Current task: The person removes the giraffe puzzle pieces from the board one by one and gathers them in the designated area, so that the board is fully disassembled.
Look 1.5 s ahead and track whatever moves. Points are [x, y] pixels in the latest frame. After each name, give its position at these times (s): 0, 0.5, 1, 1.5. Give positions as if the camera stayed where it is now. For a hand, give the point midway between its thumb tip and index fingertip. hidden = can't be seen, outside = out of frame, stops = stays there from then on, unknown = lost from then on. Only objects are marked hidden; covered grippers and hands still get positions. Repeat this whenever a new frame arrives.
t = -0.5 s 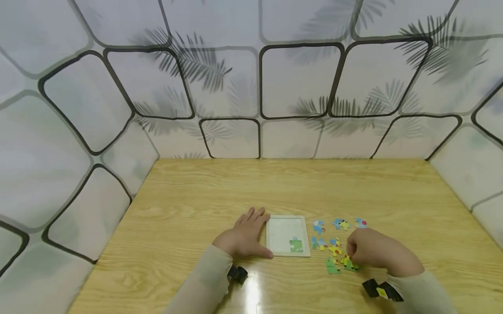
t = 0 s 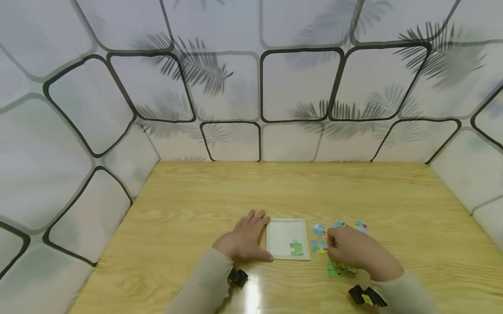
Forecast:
green corner puzzle piece: [296, 249] [296, 248] [295, 248] [360, 271]
right hand: [329, 250] [299, 249] [300, 247] [351, 259]

